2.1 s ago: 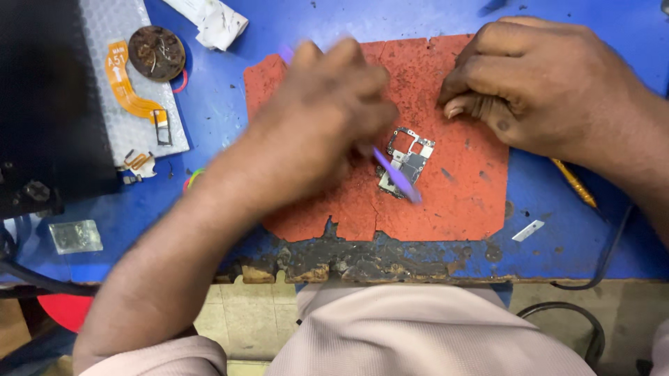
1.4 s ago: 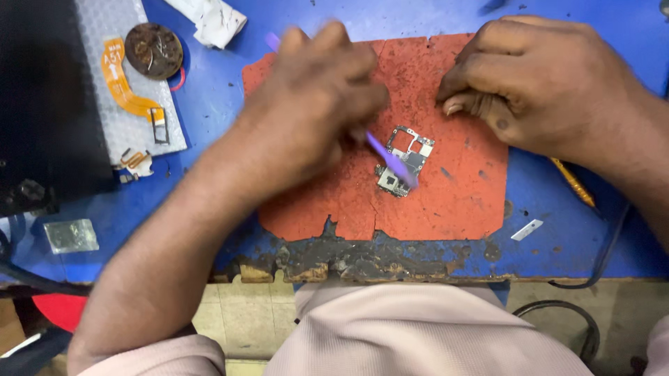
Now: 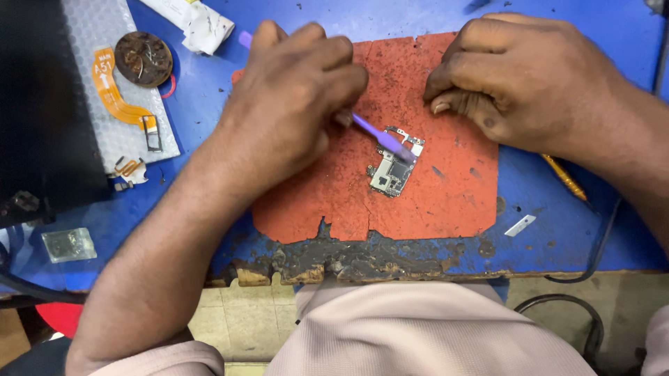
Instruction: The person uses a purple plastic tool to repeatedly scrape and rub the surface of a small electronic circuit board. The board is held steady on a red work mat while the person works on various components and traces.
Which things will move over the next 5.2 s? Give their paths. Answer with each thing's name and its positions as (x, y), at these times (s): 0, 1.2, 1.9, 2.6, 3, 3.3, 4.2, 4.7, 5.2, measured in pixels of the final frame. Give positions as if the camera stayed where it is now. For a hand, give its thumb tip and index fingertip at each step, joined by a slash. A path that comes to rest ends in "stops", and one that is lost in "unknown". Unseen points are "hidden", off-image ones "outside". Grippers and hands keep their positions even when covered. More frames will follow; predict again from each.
purple toothbrush: (359, 121) (388, 146) (366, 129) (390, 161) (373, 134) (371, 133) (384, 139) (382, 131) (392, 134)
left hand: (340, 106)/(340, 110) (370, 140)/(373, 136) (342, 122)/(348, 118) (364, 156)/(369, 150) (352, 132)/(360, 127) (345, 127)/(353, 122) (359, 134)/(363, 127) (356, 128)/(362, 119) (371, 132)/(368, 124)

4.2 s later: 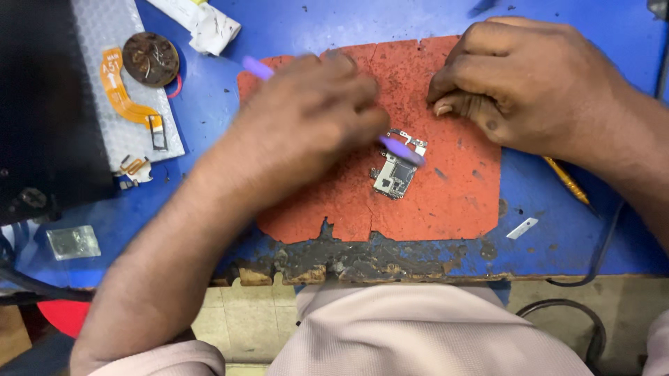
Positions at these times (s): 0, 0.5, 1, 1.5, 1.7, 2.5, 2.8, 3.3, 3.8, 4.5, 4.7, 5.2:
purple toothbrush: (384, 140) (382, 132) (392, 135) (387, 134) (399, 141) (408, 150) (410, 159) (383, 130) (393, 150) (365, 138) (380, 156) (385, 164)
left hand: (359, 135)/(363, 128) (356, 129)/(362, 121) (371, 133)/(368, 126) (364, 132)/(366, 123) (372, 141)/(375, 129) (381, 146)/(385, 137) (379, 153)/(379, 149) (362, 129)/(361, 122) (371, 140)/(376, 136) (344, 131)/(348, 127) (360, 147)/(368, 143) (360, 152)/(368, 148)

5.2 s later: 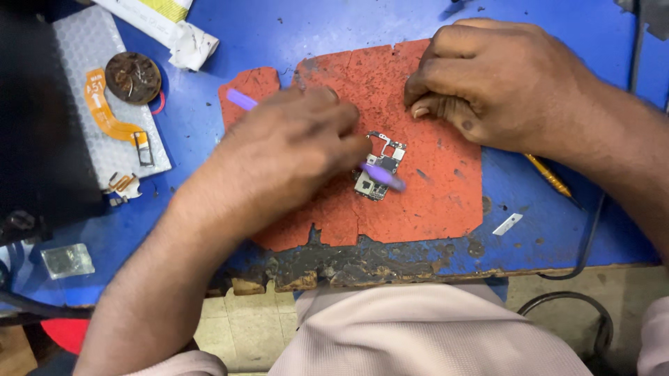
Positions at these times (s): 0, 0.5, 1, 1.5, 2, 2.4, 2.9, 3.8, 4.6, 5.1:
purple toothbrush: (366, 168) (349, 150) (346, 150) (361, 163) (363, 159) (363, 166) (352, 152) (347, 139) (366, 152) (365, 148)
left hand: (341, 158)/(349, 153) (324, 142)/(328, 137) (323, 143)/(331, 136) (338, 153)/(344, 151) (339, 154)/(352, 146) (339, 162)/(348, 153) (323, 144)/(336, 136) (321, 136)/(325, 130) (335, 151)/(343, 145) (335, 144)/(343, 138)

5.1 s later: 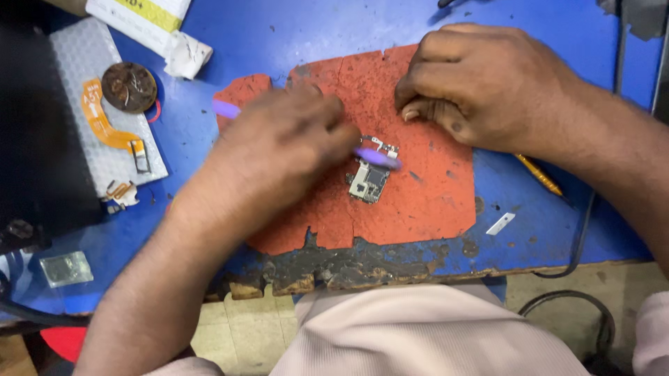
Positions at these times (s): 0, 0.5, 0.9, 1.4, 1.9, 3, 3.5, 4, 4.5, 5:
purple toothbrush: (359, 153) (349, 146) (354, 146) (361, 159) (369, 163) (351, 141) (377, 164) (369, 150) (358, 142) (364, 144)
left hand: (328, 149)/(336, 143) (322, 140)/(330, 134) (332, 149)/(333, 140) (333, 157)/(346, 146) (345, 166)/(349, 154) (323, 144)/(328, 135) (351, 166)/(350, 157) (340, 154)/(349, 141) (330, 145)/(335, 134) (337, 147)/(343, 136)

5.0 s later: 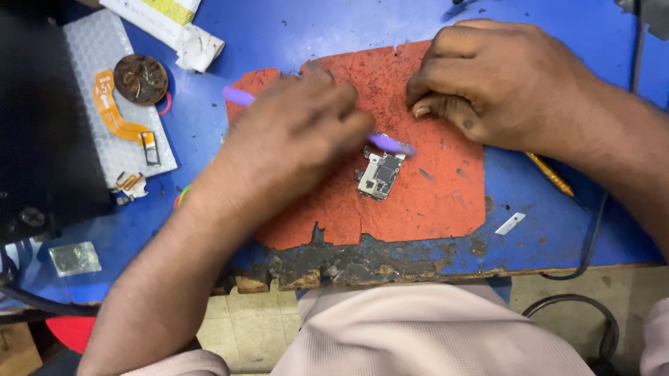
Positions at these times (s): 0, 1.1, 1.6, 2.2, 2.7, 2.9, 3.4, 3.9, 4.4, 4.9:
purple toothbrush: (373, 139) (365, 159) (377, 169) (377, 178) (370, 164) (351, 144) (370, 159) (393, 194) (464, 76) (434, 114)
left hand: (346, 142)/(351, 131) (340, 153)/(355, 145) (344, 168)/(350, 159) (346, 172)/(354, 165) (348, 160)/(357, 151) (322, 137)/(333, 129) (359, 158)/(362, 142) (384, 203)/(400, 193) (364, 206)/(387, 115) (359, 201)/(393, 140)
right hand: (428, 114)/(426, 98) (426, 115)/(418, 96) (427, 114)/(422, 98) (426, 113)/(419, 97) (427, 114)/(424, 96) (429, 112)/(422, 96) (414, 119)/(418, 102) (421, 194)/(420, 184) (466, 78)/(473, 50) (448, 112)/(466, 80)

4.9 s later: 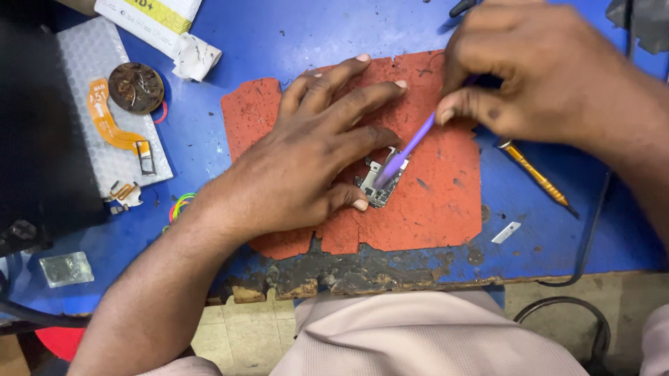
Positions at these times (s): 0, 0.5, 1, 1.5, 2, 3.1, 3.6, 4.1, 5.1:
purple toothbrush: (431, 122) (435, 109) (406, 153) (432, 114) (420, 126) (405, 141) (429, 109) (402, 148) (400, 143)
left hand: (356, 209)/(390, 148) (345, 192)/(390, 146) (343, 169)/(391, 142) (355, 165)/(387, 143) (355, 160)/(378, 141) (360, 174)/(373, 147) (356, 156)/(376, 138) (353, 157)/(377, 142) (357, 160)/(375, 140)
right hand: (444, 120)/(461, 88) (449, 106)/(469, 78) (424, 150)/(449, 129) (448, 114)/(460, 84) (431, 122)/(451, 94) (419, 141)/(428, 118) (438, 112)/(445, 86) (435, 142)/(424, 127) (435, 136)/(419, 124)

